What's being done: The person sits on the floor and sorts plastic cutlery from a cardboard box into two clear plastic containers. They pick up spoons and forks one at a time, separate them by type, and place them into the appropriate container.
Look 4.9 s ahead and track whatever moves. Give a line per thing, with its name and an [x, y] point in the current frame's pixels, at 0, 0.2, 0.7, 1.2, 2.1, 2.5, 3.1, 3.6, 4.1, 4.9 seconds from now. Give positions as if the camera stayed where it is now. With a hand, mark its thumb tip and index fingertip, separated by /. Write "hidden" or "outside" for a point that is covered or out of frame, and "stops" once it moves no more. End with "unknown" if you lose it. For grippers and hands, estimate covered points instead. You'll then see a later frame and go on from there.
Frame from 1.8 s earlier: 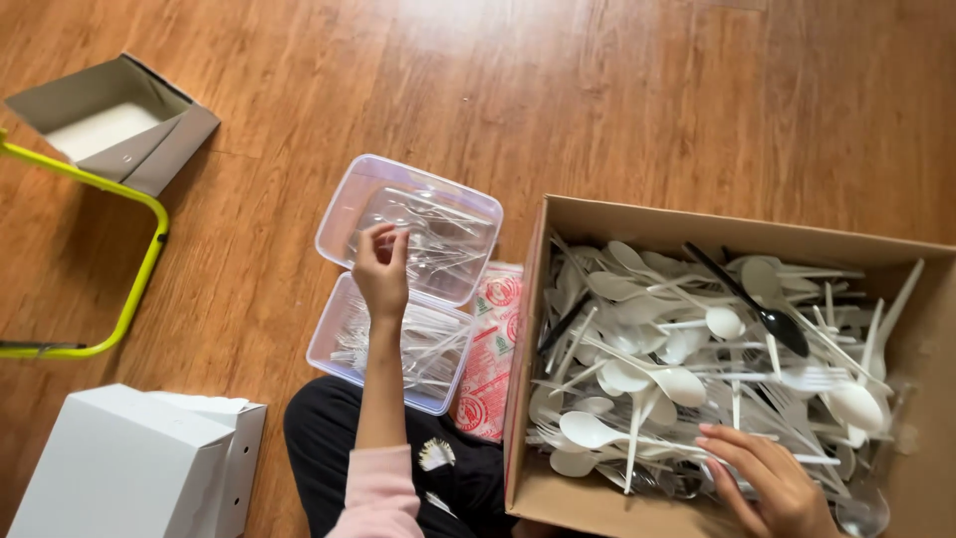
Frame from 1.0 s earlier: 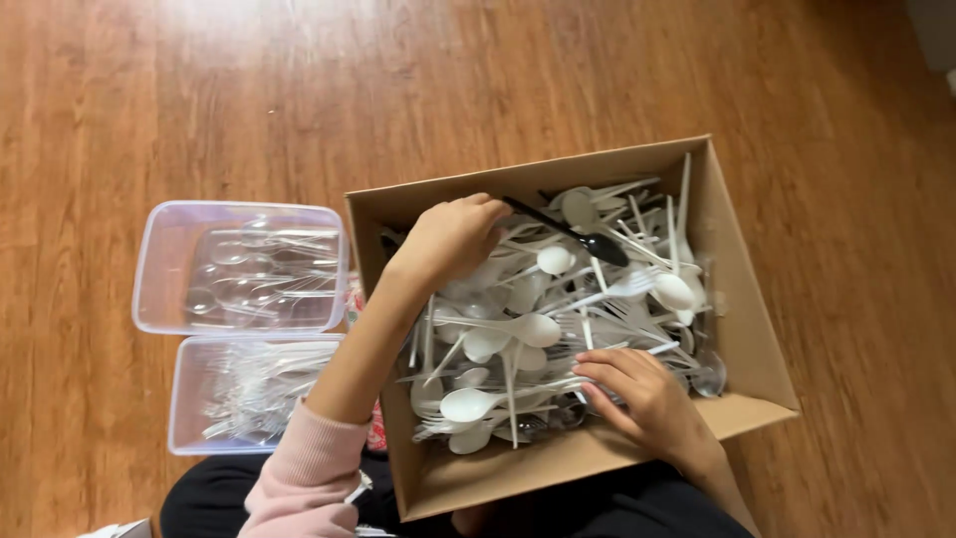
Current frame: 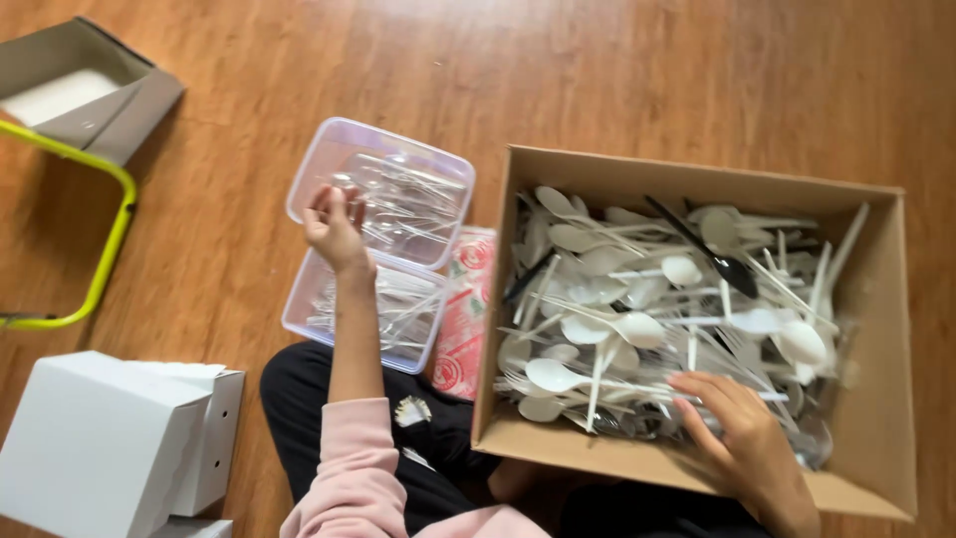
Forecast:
clear plastic spoon: hidden hidden hidden [529, 200] [415, 215] hidden hidden hidden hidden hidden
clear plastic spoon: hidden hidden hidden hidden hidden hidden [609, 265] [679, 385] [657, 350] [684, 369]
left hand: [334, 189]/[327, 188] [354, 190]/[347, 175] [524, 200]/[524, 207] [528, 240]/[527, 239] [410, 194]/[389, 199] [543, 198]/[551, 208] [605, 274]/[601, 251] [650, 376]/[647, 363] [634, 344]/[641, 325] [659, 391]/[662, 376]
right hand: [681, 406]/[672, 385] [679, 407]/[671, 385] [679, 397]/[670, 378] [673, 398]/[665, 376] [674, 393]/[664, 371] [668, 388]/[661, 371] [665, 387]/[660, 369] [690, 384]/[694, 370] [711, 379]/[710, 371] [662, 405]/[689, 351]

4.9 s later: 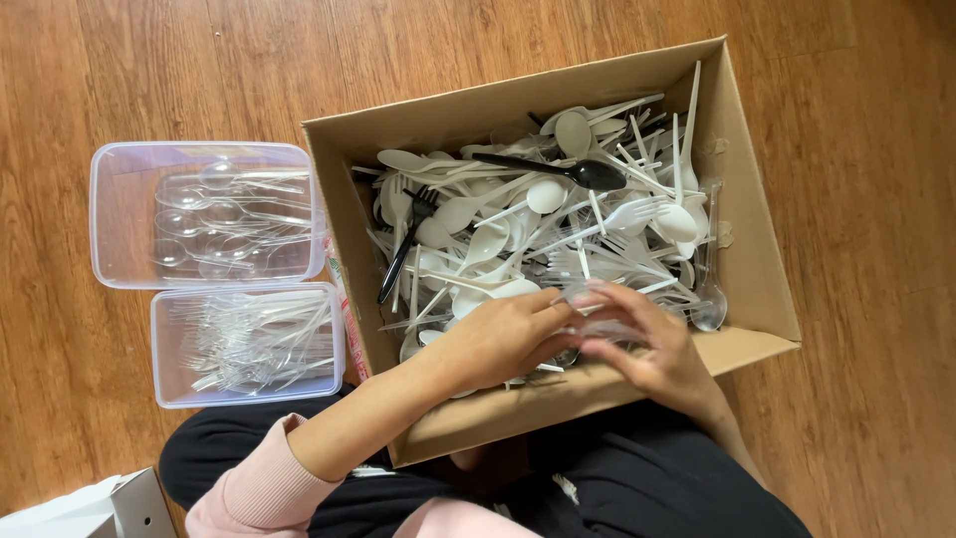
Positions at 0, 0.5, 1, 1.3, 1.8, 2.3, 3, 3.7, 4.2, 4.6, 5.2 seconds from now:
clear plastic spoon: [589, 306] [564, 291] [592, 326] [589, 324] [586, 321] [524, 271] [206, 227] hidden hidden hidden hidden
clear plastic soup spoon: [609, 329] [652, 329] [619, 323] [614, 317] [620, 309] [784, 266] [694, 261] [674, 267] [680, 273] stops
left hand: [569, 342]/[568, 324] [553, 303]/[559, 246] [578, 348]/[584, 313] [569, 336]/[571, 315] [559, 340]/[592, 289] [514, 294]/[531, 243] [202, 230]/[131, 240] [447, 308]/[482, 278] [470, 261]/[507, 248] [510, 238]/[509, 191] [501, 237]/[518, 147]
right hand: [577, 353]/[585, 290] [673, 334]/[694, 278] [587, 337]/[601, 312] [609, 348]/[597, 307] [600, 316]/[603, 299] [802, 289]/[808, 287] [732, 265]/[754, 282] [718, 269]/[730, 292] [714, 273]/[725, 301] [570, 324]/[577, 312] [512, 287]/[516, 276]

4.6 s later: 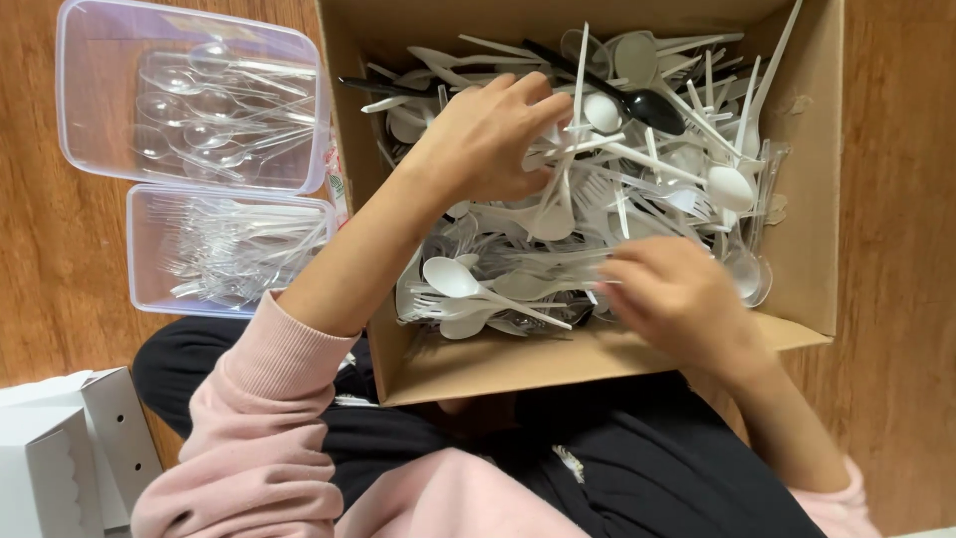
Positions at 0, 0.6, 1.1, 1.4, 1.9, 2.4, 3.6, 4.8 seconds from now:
clear plastic fork: hidden hidden [588, 176] [561, 162] [499, 80] [184, 137] [247, 254] hidden
clear plastic spoon: hidden hidden [592, 174] [601, 155] [648, 133] [611, 137] [628, 154] [621, 161]
left hand: [545, 178]/[555, 123] [544, 173]/[584, 64] [602, 196]/[617, 106] [563, 166]/[613, 69] [487, 39]/outside [140, 124]/[121, 115] [281, 273]/[274, 266] [293, 242]/[237, 204]
right hand: [598, 283]/[608, 271] [537, 234]/[544, 223] [590, 180]/[600, 163] [605, 169]/[623, 130] [664, 122]/[668, 104] [627, 138]/[634, 109] [670, 123]/[672, 115] [651, 137]/[650, 120]

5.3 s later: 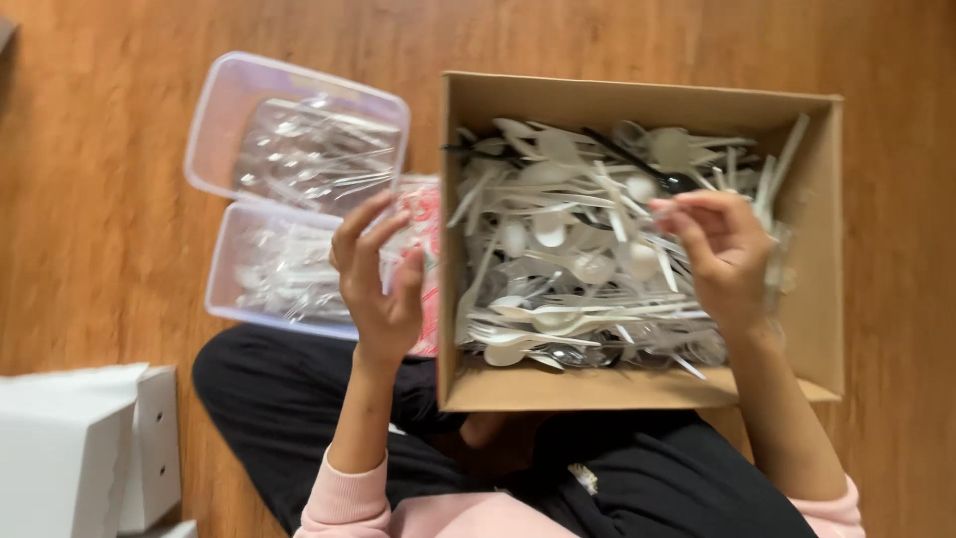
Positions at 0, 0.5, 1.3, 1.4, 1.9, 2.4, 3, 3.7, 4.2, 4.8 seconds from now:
clear plastic spoon: [650, 214] [651, 217] [297, 163] hidden hidden hidden hidden hidden hidden hidden
clear plastic spoon: hidden hidden [612, 292] [609, 299] [580, 290] [278, 222] [286, 184] hidden hidden hidden
clear plastic spoon: hidden hidden hidden hidden hidden hidden hidden [567, 266] [281, 207] [278, 191]
left hand: [421, 252]/[408, 214] [638, 179]/[655, 182] [257, 146]/[221, 122] [321, 156]/[301, 131] [550, 272]/[563, 261] [242, 223]/[239, 225] [353, 252]/[330, 237] [538, 294]/[550, 291] [261, 225]/[263, 226] [406, 247]/[436, 235]
right hand: [672, 215]/[676, 199] [673, 218]/[694, 190] [599, 288]/[619, 262] [607, 279]/[622, 267] [587, 304]/[617, 300] [608, 258]/[613, 246] [543, 315]/[538, 281] [571, 285]/[561, 268] [586, 294]/[596, 241] [531, 290]/[500, 286]

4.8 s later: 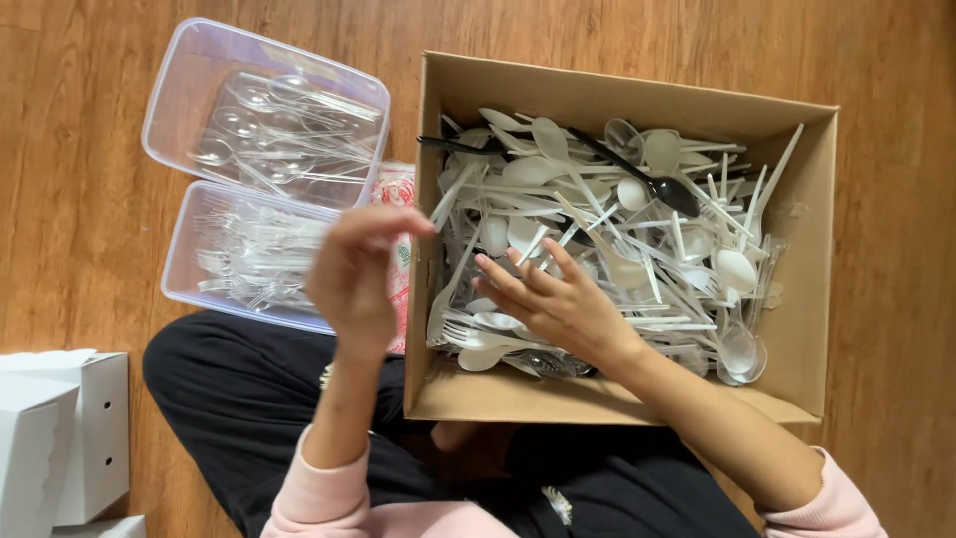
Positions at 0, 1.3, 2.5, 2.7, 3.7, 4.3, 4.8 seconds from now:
clear plastic fork: [485, 276] [252, 263] hidden hidden hidden hidden hidden
clear plastic fork: hidden hidden [545, 293] [500, 279] hidden hidden hidden
clear plastic fork: hidden hidden [563, 290] [581, 264] [525, 348] [246, 173] [226, 211]
left hand: [379, 233]/[412, 222] [231, 260]/[195, 265] [527, 294]/[540, 291] [514, 283]/[521, 274] [546, 385]/[526, 345] [270, 170]/[261, 181] [216, 200]/[209, 212]
right hand: [514, 286]/[481, 281] [510, 294]/[512, 291] [557, 307]/[554, 292] [608, 252]/[598, 251] [578, 346]/[574, 337] [513, 359]/[510, 311] [515, 364]/[507, 309]

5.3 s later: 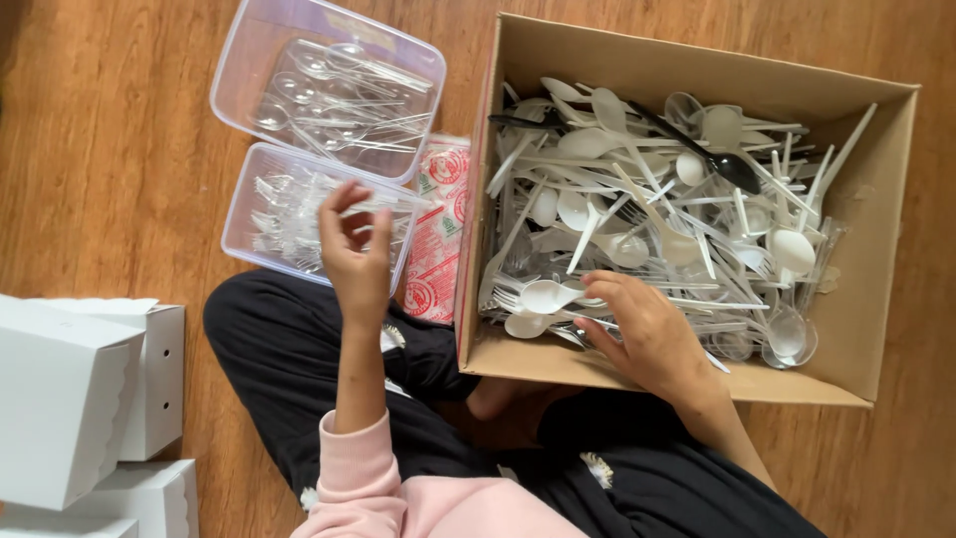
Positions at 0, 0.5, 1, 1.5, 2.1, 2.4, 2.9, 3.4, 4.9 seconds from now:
clear plastic spoon: hidden hidden [552, 243] [573, 314] [545, 304] [544, 278] [419, 215] [322, 91] hidden
clear plastic utensil: hidden hidden hidden [602, 356] [565, 328] [612, 312] [686, 274] [666, 275] [448, 215]
left hand: [384, 213]/[351, 184] [523, 249]/[535, 243] [549, 230]/[563, 233] [534, 264]/[511, 271] [543, 294]/[532, 286] [562, 289]/[558, 270] [425, 217]/[394, 197] [310, 103]/[273, 46] [414, 191]/[394, 181]
right hand: [581, 320]/[582, 291] [613, 347]/[611, 326] [616, 339]/[614, 317] [633, 379]/[597, 319] [597, 382]/[588, 375] [638, 338]/[617, 338] [709, 301]/[681, 311] [689, 303]/[664, 311] [631, 333]/[646, 262]

